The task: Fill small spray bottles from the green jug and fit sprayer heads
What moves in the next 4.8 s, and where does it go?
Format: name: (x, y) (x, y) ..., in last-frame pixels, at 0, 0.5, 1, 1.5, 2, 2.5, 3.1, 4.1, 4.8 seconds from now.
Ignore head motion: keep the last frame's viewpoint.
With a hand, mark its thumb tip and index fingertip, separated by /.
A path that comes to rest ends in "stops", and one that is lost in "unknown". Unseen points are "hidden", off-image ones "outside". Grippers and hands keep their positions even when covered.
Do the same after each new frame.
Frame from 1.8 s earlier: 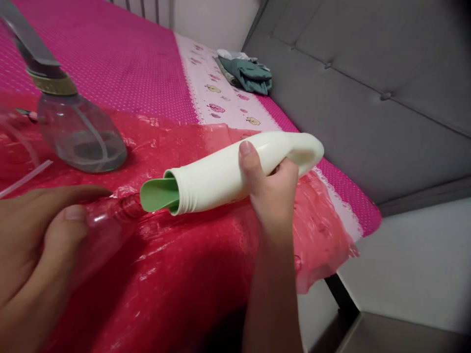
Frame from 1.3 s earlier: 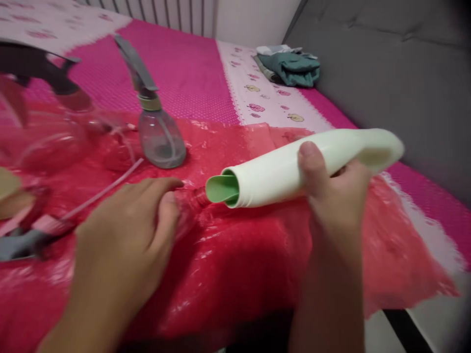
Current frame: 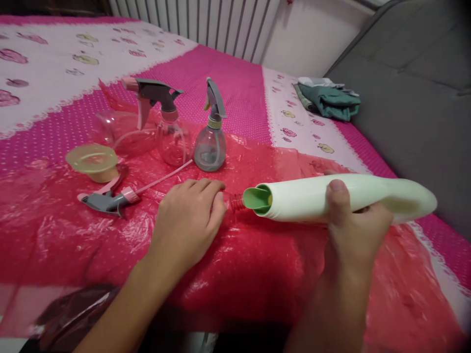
pale green jug with spout: (340, 198) (348, 197) (349, 195) (350, 196) (350, 195) (347, 197) (343, 198) (338, 198) (339, 198)
right hand: (328, 179)/(329, 176) (330, 180)/(337, 175) (332, 183)/(346, 169) (333, 183)/(353, 171) (333, 186)/(355, 174) unknown

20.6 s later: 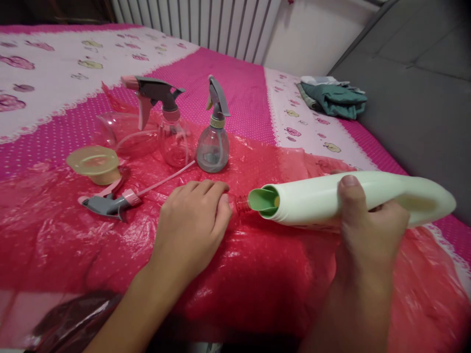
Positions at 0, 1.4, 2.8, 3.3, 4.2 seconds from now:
pale green jug with spout: (352, 199) (352, 199) (356, 200) (360, 199) (365, 196)
right hand: (339, 175)/(340, 189) (340, 175)/(340, 189) (339, 179)/(341, 186) (344, 180)/(349, 171) (347, 182)/(361, 165)

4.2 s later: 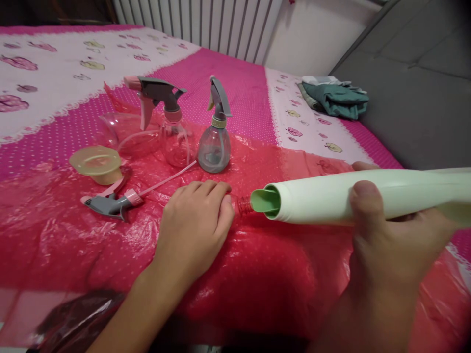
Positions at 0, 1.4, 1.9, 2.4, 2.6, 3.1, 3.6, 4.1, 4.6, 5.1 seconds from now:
pale green jug with spout: (368, 196) (371, 196) (371, 196) (369, 197) (369, 197) (371, 196) (371, 196) (363, 200) (349, 198) hidden
left hand: (226, 196)/(228, 198) (226, 196)/(229, 200) (226, 196)/(228, 200) (227, 196)/(229, 198) (227, 196)/(229, 197) (225, 195)/(229, 198) (225, 196)/(229, 198) (225, 196)/(228, 197) (223, 194)/(227, 195) (221, 187)/(220, 199)
right hand: (350, 182)/(364, 166) (352, 182)/(366, 167) (356, 181)/(367, 165) (351, 182)/(367, 165) (351, 182)/(365, 165) (351, 181)/(372, 165) (351, 182)/(368, 171) (344, 180)/(347, 184) (338, 178)/(337, 189) unknown

